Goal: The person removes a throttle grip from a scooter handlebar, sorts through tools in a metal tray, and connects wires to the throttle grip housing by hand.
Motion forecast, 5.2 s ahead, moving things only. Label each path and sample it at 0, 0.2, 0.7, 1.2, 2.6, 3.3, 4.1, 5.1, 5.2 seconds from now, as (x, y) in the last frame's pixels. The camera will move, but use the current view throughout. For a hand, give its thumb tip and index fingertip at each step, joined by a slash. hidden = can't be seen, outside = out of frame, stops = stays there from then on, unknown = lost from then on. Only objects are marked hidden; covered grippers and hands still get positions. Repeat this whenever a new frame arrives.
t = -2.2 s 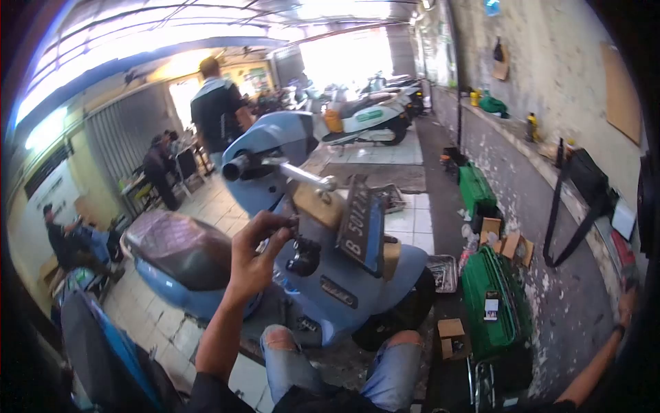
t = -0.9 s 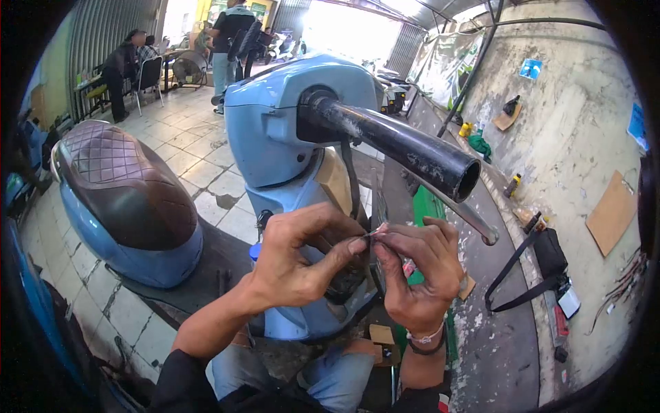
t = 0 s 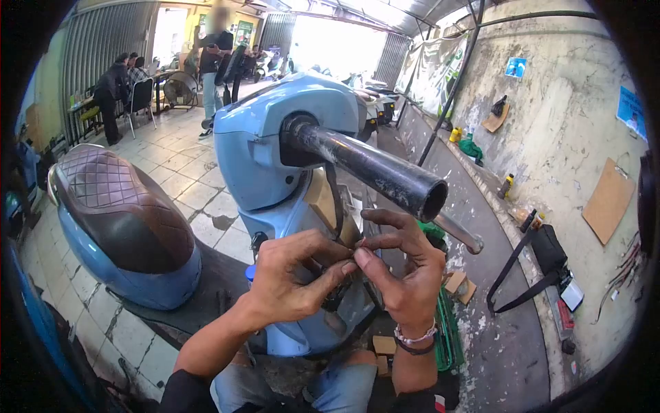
left hand: (348, 266)/(345, 254) (348, 264)/(345, 252) (349, 266)/(345, 254) (348, 260)/(344, 252) (342, 264)/(344, 252) (348, 261)/(348, 251) (354, 279)/(365, 272) (357, 274)/(357, 263) (354, 274)/(352, 262)
right hand: (360, 252)/(364, 244) (364, 252)/(368, 241) (370, 246)/(372, 236) (365, 246)/(369, 237) (375, 267)/(365, 266) (385, 262)/(378, 252) (429, 255)/(411, 270) (372, 267)/(383, 254) (369, 268)/(379, 253)

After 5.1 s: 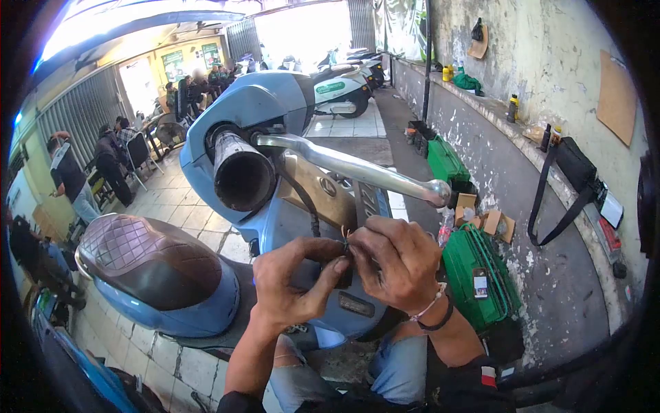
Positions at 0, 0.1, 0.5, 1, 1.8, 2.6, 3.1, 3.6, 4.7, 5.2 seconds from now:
black throttle grip: hidden hidden hidden hidden hidden (258, 328) (263, 308) (277, 351) (392, 373) (434, 333)
left hand: (340, 258)/(334, 246) (337, 258)/(330, 247) (329, 253)/(324, 244) (324, 251)/(320, 239) (328, 251)/(322, 234) (223, 293)/(228, 294) (271, 311)/(257, 313) (274, 349)/(261, 326) (356, 365)/(320, 323) (228, 264)/(172, 189)
right hand: (355, 245)/(358, 230) (352, 247)/(353, 230) (348, 257)/(352, 241) (361, 279)/(364, 260) (353, 256)/(349, 246) (377, 353)/(374, 351) (346, 373)/(348, 368) (312, 372)/(315, 353) (387, 408)/(419, 356) (428, 404)/(553, 378)

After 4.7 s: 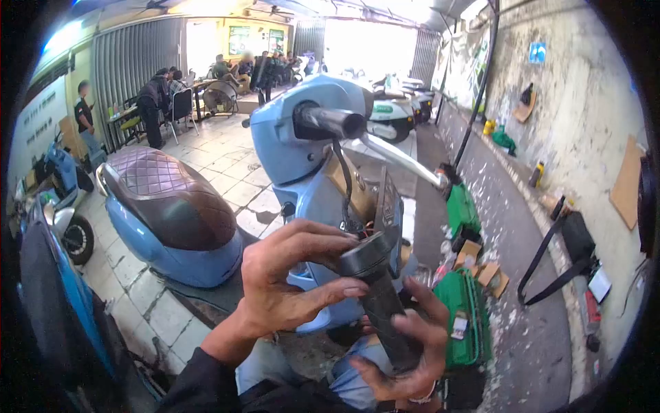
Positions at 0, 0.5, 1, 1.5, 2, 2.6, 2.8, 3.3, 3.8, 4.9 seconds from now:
black throttle grip: (384, 301) (427, 200) (426, 176) (434, 148) (433, 152) (454, 150) (464, 157) (518, 161) (522, 166) (573, 336)
left hand: (359, 287)/(349, 239) (314, 173)/(295, 121) (313, 159)/(274, 81) (279, 135)/(267, 73) (339, 166)/(386, 98) (337, 177)/(388, 114) (322, 121)/(323, 59) (326, 139)/(339, 118) (326, 131)/(336, 116) (326, 139)/(334, 119)
right hand: (368, 344)/(405, 296) (422, 249)/(473, 188) (432, 248)/(430, 175) (430, 195)/(412, 70) (411, 174)/(451, 110) (440, 195)/(423, 96) (413, 187)/(399, 91) (339, 173)/(397, 135) (344, 173)/(391, 106) (302, 266)/(403, 155)

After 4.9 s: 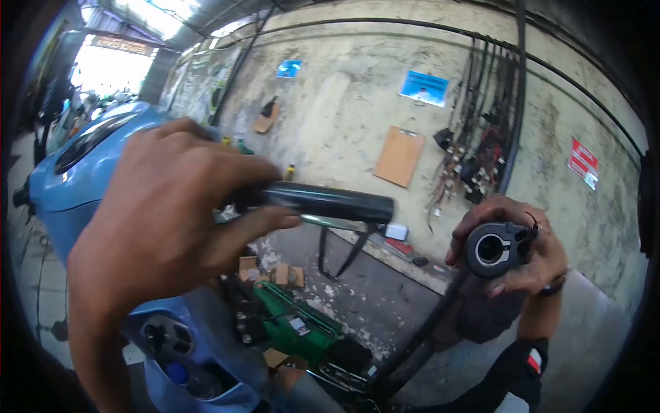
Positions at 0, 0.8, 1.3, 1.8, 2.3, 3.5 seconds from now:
black throttle grip: (497, 248) (442, 258) (404, 274) (337, 380) outside outside
left hand: (280, 222)/(266, 189) (280, 232)/(268, 172) (159, 204)/(151, 140) (345, 378)/(308, 371) (270, 411)/outside outside
right hand: (482, 298)/(465, 225) (440, 255)/(441, 226) (386, 286)/(395, 260) (338, 392)/(329, 369) (269, 336)/(270, 334) (298, 407)/(300, 406)

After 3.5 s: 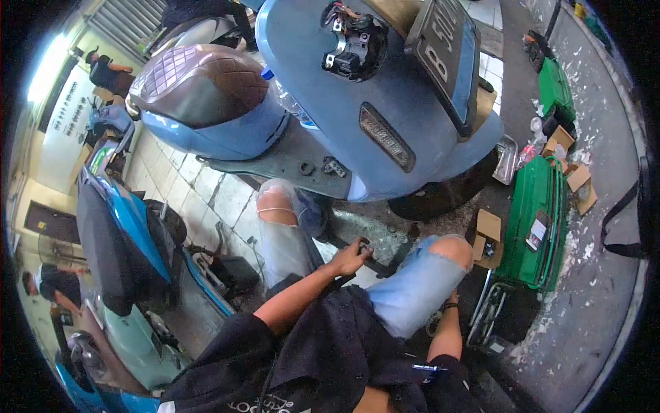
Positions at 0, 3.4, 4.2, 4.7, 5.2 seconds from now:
black throttle grip: (363, 251) hidden hidden hidden (385, 248)
small silver hex key: hidden hidden (490, 144) (514, 140) (556, 137)
right hand: (437, 274)/(440, 277) (473, 153)/(473, 145) (491, 149)/(491, 147) (515, 140)/(517, 140) (559, 128)/(560, 127)

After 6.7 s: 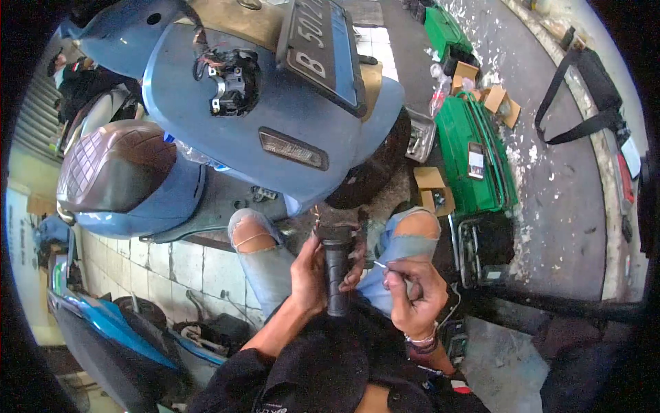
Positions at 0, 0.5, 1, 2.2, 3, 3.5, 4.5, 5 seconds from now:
small silver hex key: (381, 264) (355, 262) (359, 257) (362, 285) (369, 289) (365, 277) (361, 278) (347, 319)
left hand: (311, 224)/(353, 221) (310, 227)/(362, 246) (327, 236)/(363, 245) (328, 266)/(351, 249) (339, 269)/(353, 247) (331, 255)/(351, 240) stops
right hand: (394, 268)/(397, 262) (366, 270)/(367, 258) (369, 261)/(374, 251) (392, 275)/(389, 253) (395, 283)/(373, 248) (380, 284)/(364, 264) (395, 307)/(366, 287) (391, 302)/(368, 269)

